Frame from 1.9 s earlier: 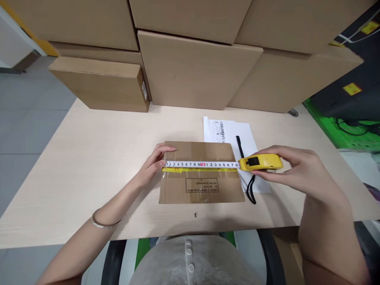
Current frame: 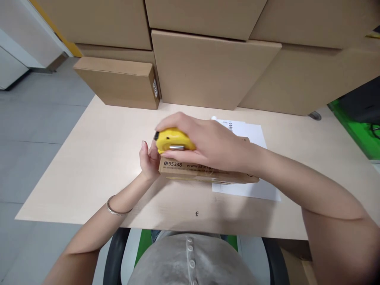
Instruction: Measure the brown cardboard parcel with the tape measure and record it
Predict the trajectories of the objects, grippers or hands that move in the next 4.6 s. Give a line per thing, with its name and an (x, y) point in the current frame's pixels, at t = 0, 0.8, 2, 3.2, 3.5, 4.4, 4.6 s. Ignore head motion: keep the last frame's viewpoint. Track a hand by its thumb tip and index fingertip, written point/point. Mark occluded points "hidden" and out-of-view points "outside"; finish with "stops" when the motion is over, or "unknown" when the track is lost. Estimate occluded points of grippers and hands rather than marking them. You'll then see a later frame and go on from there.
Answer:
small brown SF Express parcel with yellow tape: (208, 162) (207, 156) (207, 159) (210, 169) (210, 172) stops
yellow tape measure: (174, 142) (284, 156) (314, 179) (212, 129) (220, 132) (252, 135) (216, 136)
left hand: (140, 141)/(162, 136) (163, 146)/(169, 142) (162, 158)/(174, 134) unknown
right hand: (166, 152)/(159, 137) (269, 167)/(274, 147) (300, 169)/(291, 167) (197, 142)/(201, 123) (207, 143)/(208, 127) (232, 148)/(237, 134) (203, 149)/(208, 130)

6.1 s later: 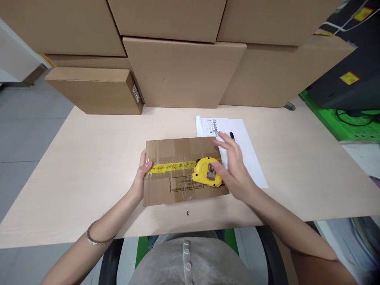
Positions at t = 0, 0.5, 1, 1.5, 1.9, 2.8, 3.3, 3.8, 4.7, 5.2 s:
black pen: (232, 136) (234, 147) (246, 135) (245, 137) (246, 137) (246, 137) (245, 138) (246, 138) (248, 138) (229, 141)
left hand: (155, 159)/(156, 149) (152, 159)/(153, 150) (151, 160)/(151, 160) (155, 157)/(153, 150) (154, 157)/(154, 150) (154, 157)/(154, 151) (153, 157)/(153, 151) (154, 157)/(153, 152) (154, 157)/(154, 150) (153, 156)/(157, 148)
right hand: (218, 156)/(216, 143) (230, 148)/(240, 158) (222, 141)/(229, 145) (218, 145)/(230, 148) (218, 146)/(230, 148) (219, 146)/(230, 148) (219, 146)/(231, 148) (221, 146)/(231, 148) (223, 145)/(232, 147) (224, 149)/(238, 157)

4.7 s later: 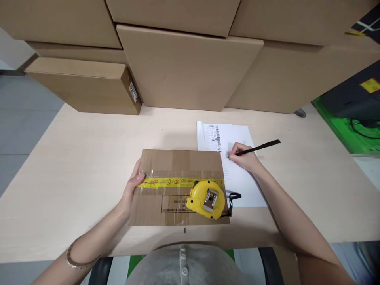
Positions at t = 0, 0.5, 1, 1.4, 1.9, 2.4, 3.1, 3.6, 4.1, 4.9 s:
small brown SF Express parcel with yellow tape: (180, 186) (182, 184) (181, 184) (179, 186) (180, 185) (182, 184) (182, 184) (185, 181) (193, 181) (189, 188)
yellow tape measure: (207, 199) (207, 199) (206, 195) (144, 183) (197, 182) (247, 181) (151, 192) (277, 155) (237, 163) (153, 182)
black pen: (256, 149) (234, 150) (215, 171) stops
left hand: (149, 170)/(150, 157) (148, 169)/(154, 155) (148, 170)/(154, 152) (120, 157)/(154, 157) (142, 178)/(155, 161) (143, 179)/(155, 160) (118, 156)/(153, 160) (131, 151)/(157, 152) (121, 175)/(137, 153) (133, 171)/(146, 162)
right hand: (227, 154)/(236, 156) (227, 157)/(242, 167) (205, 207)/(204, 174) (142, 199)/(135, 176) (200, 192)/(187, 170) (243, 189)/(240, 166) (155, 198)/(149, 192) (269, 147)/(259, 154) unknown

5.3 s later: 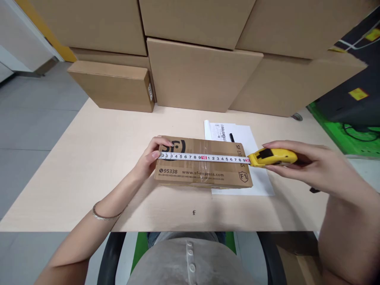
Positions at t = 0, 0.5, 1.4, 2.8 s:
small brown SF Express parcel with yellow tape: (203, 162) (203, 162) (203, 169) (202, 170)
yellow tape measure: (273, 157) (270, 156) (234, 135) (238, 136)
left hand: (160, 151)/(167, 148) (158, 151)/(166, 147) (181, 225)/(192, 184) (183, 138)/(185, 137)
right hand: (268, 166)/(261, 147) (258, 167)/(252, 140) (229, 130)/(231, 135) (230, 146)/(229, 126)

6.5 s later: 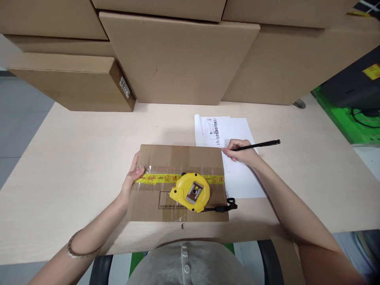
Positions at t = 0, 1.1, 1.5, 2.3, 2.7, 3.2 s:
black pen: (254, 146) (255, 145) (256, 145) (257, 145) (259, 144) (257, 138)

